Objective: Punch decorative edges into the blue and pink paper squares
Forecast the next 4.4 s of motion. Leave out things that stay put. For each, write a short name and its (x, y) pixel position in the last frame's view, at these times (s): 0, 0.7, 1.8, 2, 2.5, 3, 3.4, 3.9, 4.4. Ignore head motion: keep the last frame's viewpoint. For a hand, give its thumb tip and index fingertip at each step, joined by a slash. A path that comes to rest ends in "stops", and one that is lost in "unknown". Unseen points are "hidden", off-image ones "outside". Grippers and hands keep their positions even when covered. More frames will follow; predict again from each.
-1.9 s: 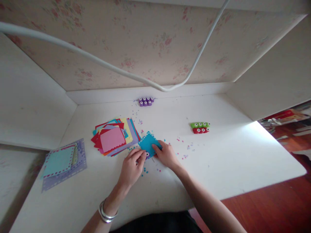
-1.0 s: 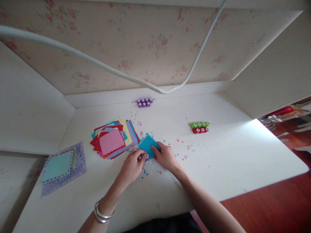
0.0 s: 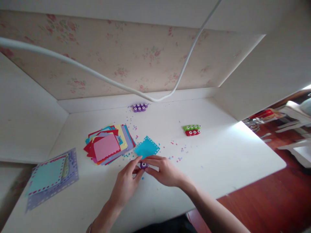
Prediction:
purple craft punch: (143, 166) (191, 123) (184, 124) stops
purple craft punch: (143, 109) (143, 109) (143, 109) (142, 108) (135, 134) (136, 164) (135, 163) stops
left hand: (143, 169)/(141, 157) (145, 168)/(149, 161) (141, 170)/(147, 161) (139, 168)/(144, 161) (132, 162)/(132, 156) (138, 165)/(138, 159) (137, 165)/(136, 158) stops
right hand: (148, 167)/(142, 161) (193, 124)/(194, 123) (149, 115)/(147, 109) (143, 111)/(141, 108) (139, 134)/(135, 126) (148, 149)/(147, 138) (155, 151)/(157, 150) (152, 149)/(154, 150) (152, 149)/(153, 151)

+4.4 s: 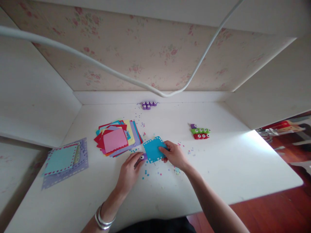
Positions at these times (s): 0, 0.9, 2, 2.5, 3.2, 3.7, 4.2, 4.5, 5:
purple craft punch: (143, 157) (146, 158) (146, 157) (146, 157) (142, 157) (137, 158) (154, 160) (180, 140) (200, 124)
left hand: (143, 160)/(144, 154) (146, 162)/(146, 154) (143, 159)/(142, 152) (146, 155)/(146, 157) (143, 154)/(144, 155) (138, 162)/(138, 154) (152, 164)/(152, 152) (153, 163)/(154, 154) (149, 165)/(151, 159)
right hand: (160, 148)/(160, 149) (158, 149)/(158, 150) (158, 150)/(158, 150) (158, 149)/(158, 151) (158, 150)/(159, 151) (163, 146)/(164, 141) (158, 164)/(151, 158) (184, 142)/(182, 138) (202, 124)/(202, 124)

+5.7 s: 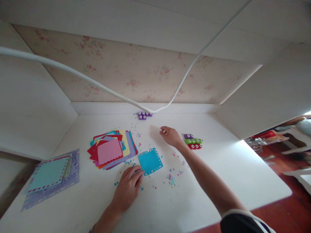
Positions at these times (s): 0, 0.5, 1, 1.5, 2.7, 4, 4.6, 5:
purple craft punch: (144, 118) (143, 119) (139, 173) (140, 177) (137, 171) stops
left hand: (142, 176)/(146, 171) (134, 170)/(136, 166) (138, 178)/(138, 168) (140, 181)/(142, 171) (136, 175)/(138, 168) stops
right hand: (162, 132)/(161, 128) (144, 121)/(143, 119) (141, 176)/(139, 164) (154, 163)/(156, 155) (153, 169)/(156, 174) (150, 169)/(153, 175) stops

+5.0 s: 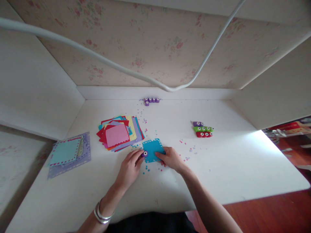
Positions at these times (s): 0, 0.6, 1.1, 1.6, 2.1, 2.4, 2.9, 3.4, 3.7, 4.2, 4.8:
purple craft punch: (144, 154) (144, 154) (144, 154) (145, 153) (144, 154) (138, 155) (150, 161) (189, 134) (209, 122) (205, 124) (205, 124)
left hand: (143, 158)/(145, 151) (143, 158)/(145, 151) (145, 157)/(146, 152) (145, 151)/(143, 156) (144, 153)/(142, 157) (135, 154)/(137, 152) (147, 163)/(150, 157) (151, 164)/(153, 155) (149, 164)/(152, 159) (148, 163)/(152, 160) (146, 161)/(149, 161)
right hand: (156, 154)/(160, 159) (156, 154)/(160, 159) (156, 154)/(160, 160) (157, 153)/(160, 160) (158, 154)/(160, 159) (161, 153)/(162, 157) (157, 163)/(151, 153) (190, 134)/(188, 132) (210, 121)/(210, 121) (207, 115)/(205, 116) (146, 105)/(145, 101)

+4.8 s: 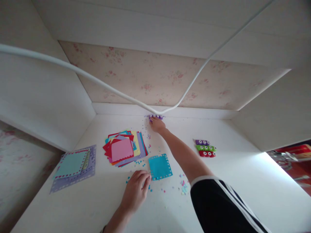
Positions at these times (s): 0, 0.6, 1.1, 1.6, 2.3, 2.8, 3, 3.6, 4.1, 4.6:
purple craft punch: (151, 119) (151, 159) (147, 173) stops
left hand: (150, 178)/(152, 178) (146, 179)/(144, 170) (147, 179)/(147, 169) (145, 176)/(144, 168) (145, 176)/(145, 168) (145, 176)/(145, 168) (145, 177)/(145, 169) (147, 176)/(148, 168) stops
right hand: (151, 122)/(150, 118) (151, 161)/(148, 149) (164, 163)/(166, 157) (165, 168)/(169, 172) (163, 169)/(165, 175) unknown

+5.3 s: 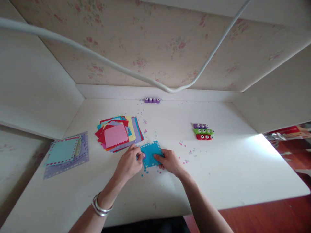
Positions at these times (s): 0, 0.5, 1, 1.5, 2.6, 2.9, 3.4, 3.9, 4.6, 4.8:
blue paper square: (152, 155) (151, 155) (158, 152) stops
purple craft punch: (142, 156) (142, 157) (132, 157) (156, 165) (211, 126) (209, 127) stops
purple craft punch: (158, 101) (158, 101) (158, 101) (158, 101) (158, 101) (158, 101) (158, 101) (158, 102) (148, 153) (144, 161)
left hand: (142, 153)/(141, 158) (142, 154)/(141, 158) (133, 161)/(132, 153) (153, 166)/(155, 161) (142, 167)/(145, 164) (141, 166)/(145, 163) (139, 164)/(143, 164) (138, 164)/(142, 164) (144, 166)/(143, 155) (145, 165)/(146, 156)
right hand: (155, 155)/(157, 161) (156, 155)/(158, 160) (166, 149)/(168, 144) (155, 167)/(151, 166) (212, 122)/(212, 123) (182, 114)/(181, 112) (161, 109)/(160, 105) (159, 105)/(156, 103) (151, 156)/(145, 144) (148, 163)/(142, 154)

